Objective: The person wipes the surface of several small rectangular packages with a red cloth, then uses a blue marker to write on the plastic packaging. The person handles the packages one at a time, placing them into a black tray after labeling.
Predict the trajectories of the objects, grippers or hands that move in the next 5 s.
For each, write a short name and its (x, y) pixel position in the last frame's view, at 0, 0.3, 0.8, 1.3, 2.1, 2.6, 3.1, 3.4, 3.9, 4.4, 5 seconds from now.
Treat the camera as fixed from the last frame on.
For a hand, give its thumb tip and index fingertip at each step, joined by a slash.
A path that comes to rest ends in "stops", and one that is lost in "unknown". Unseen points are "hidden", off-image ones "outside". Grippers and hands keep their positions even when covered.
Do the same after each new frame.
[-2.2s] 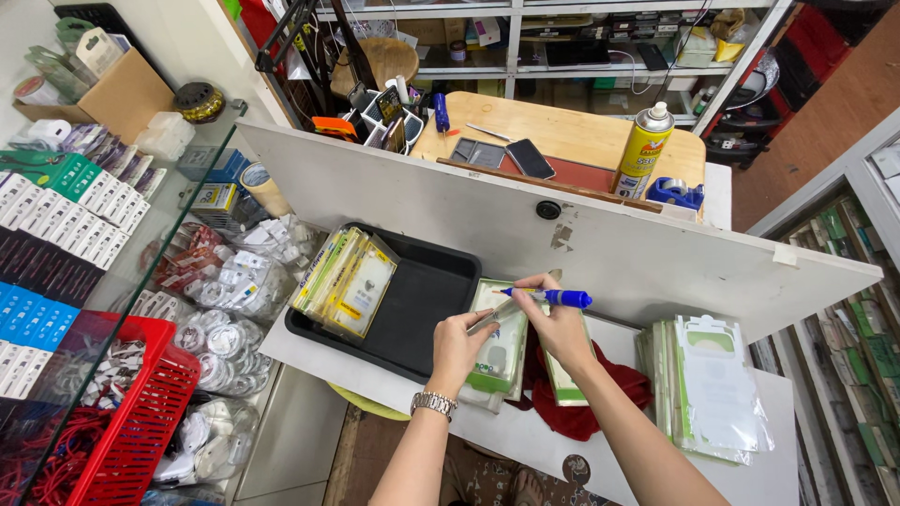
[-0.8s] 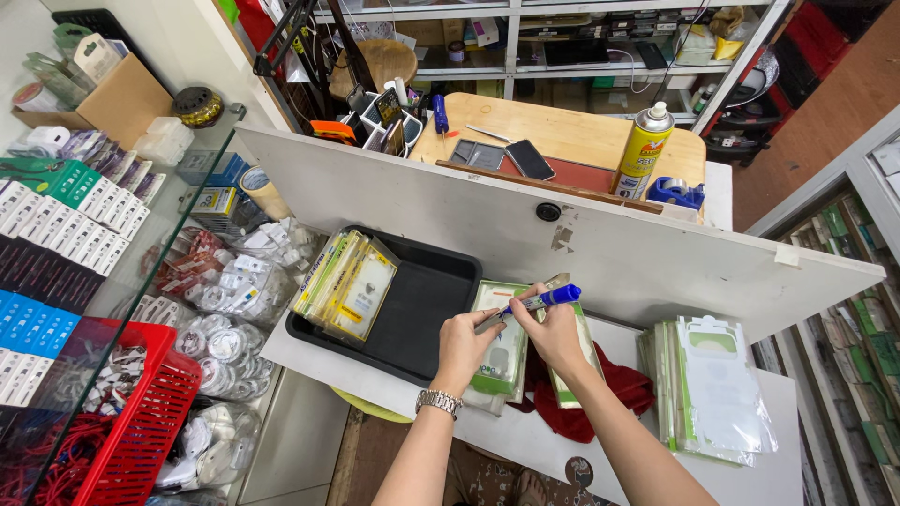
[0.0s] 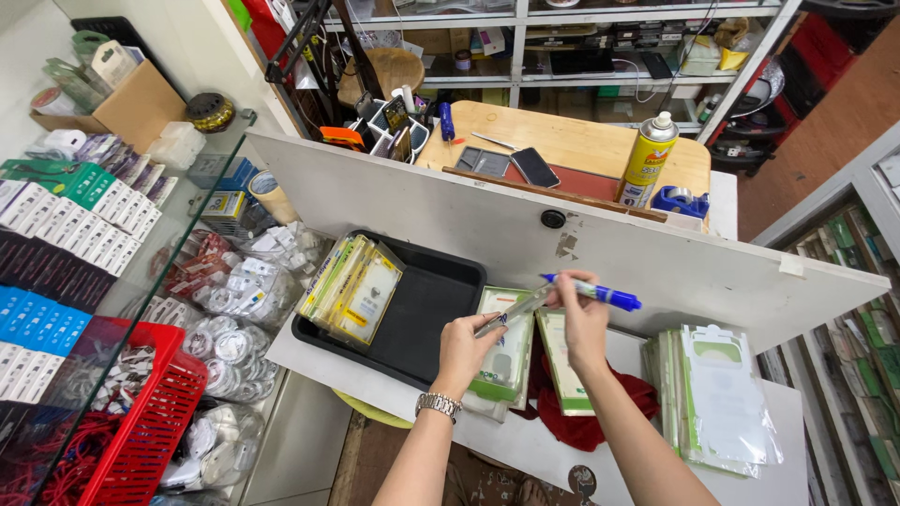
blue marker: (593, 291) (560, 292) (417, 301) (401, 302) (455, 291) (549, 339) (539, 316) (537, 318) (548, 314) (553, 309) (540, 313)
clear package with blue insert: (517, 309) (484, 292) (377, 283) (370, 286) (381, 300) stops
green and white package: (505, 354) (505, 354) (505, 354) (505, 354) (505, 354) (506, 344) (503, 327) (481, 311) (502, 315) (513, 317) (520, 312)
left hand: (506, 329)/(499, 314) (466, 311)/(457, 299) (365, 305)/(354, 301) (325, 291)/(317, 283) (418, 297)/(419, 289) (494, 339)/(478, 319) (501, 326)/(462, 293) (461, 313)/(471, 302) (492, 335)/(492, 304) (501, 334)/(497, 322) (501, 333)/(496, 321)
right hand: (560, 278)/(558, 275) (543, 277)/(544, 259) (398, 301)/(402, 297) (386, 305)/(395, 295) (444, 282)/(447, 272) (529, 336)/(547, 323) (510, 324)/(533, 294) (513, 332)/(526, 299) (546, 323)/(540, 299) (522, 310)/(525, 306) (512, 317)/(522, 314)

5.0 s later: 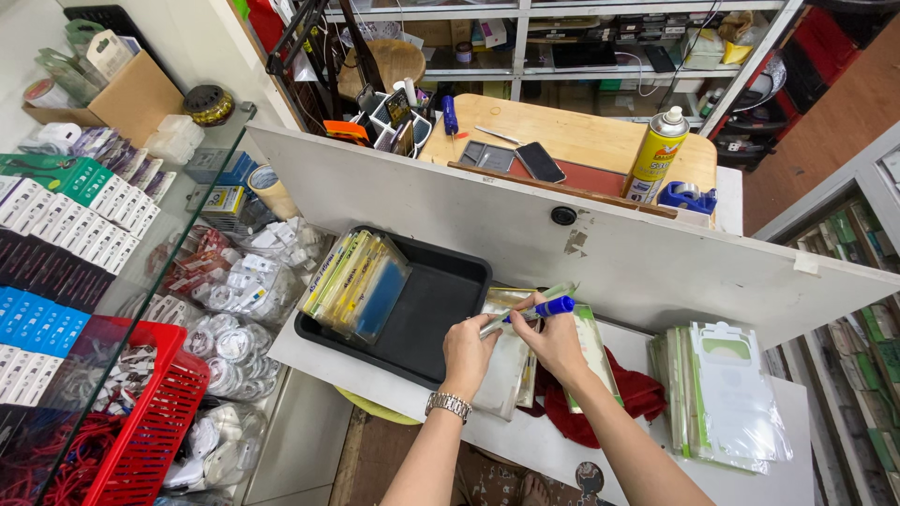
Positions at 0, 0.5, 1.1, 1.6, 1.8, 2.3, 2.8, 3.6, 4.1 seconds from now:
blue marker: (540, 311) (549, 308) (555, 305) (560, 305) (556, 306) (561, 303) (565, 301) (465, 267) (412, 299)
green and white package: (520, 309) (522, 311) (522, 313) (521, 314) (521, 314) (520, 314) (521, 314) (409, 287) (384, 281)
left hand: (501, 331)/(495, 318) (501, 331)/(496, 318) (501, 330)/(498, 316) (501, 332)/(497, 320) (501, 330)/(495, 317) (500, 332)/(494, 318) (502, 331)/(497, 317) (390, 315)/(381, 302) (364, 308)/(351, 296)
right hand: (512, 314)/(522, 311) (519, 310)/(526, 310) (523, 307)/(532, 310) (530, 303)/(537, 303) (527, 308)/(535, 307) (532, 304)/(540, 304) (537, 304)/(545, 307) (447, 265)/(453, 246) (392, 297)/(399, 290)

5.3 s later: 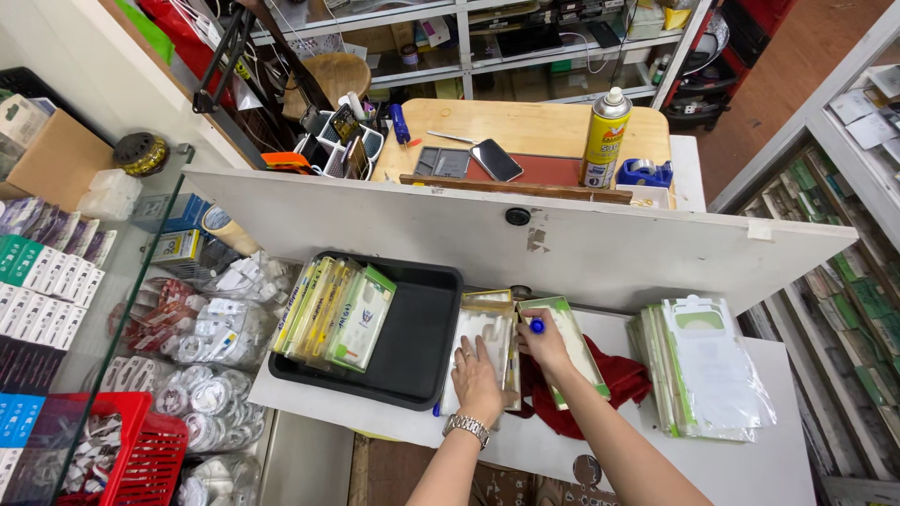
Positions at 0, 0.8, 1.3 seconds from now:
blue marker: (534, 325) (554, 314) (529, 313)
clear package with white insert: (480, 358) (495, 325) (498, 325)
left hand: (515, 401)/(475, 337) (482, 365)/(484, 341) (487, 361)/(489, 340)
right hand: (518, 324)/(524, 313) (525, 302)/(519, 285) (502, 333)/(507, 327)

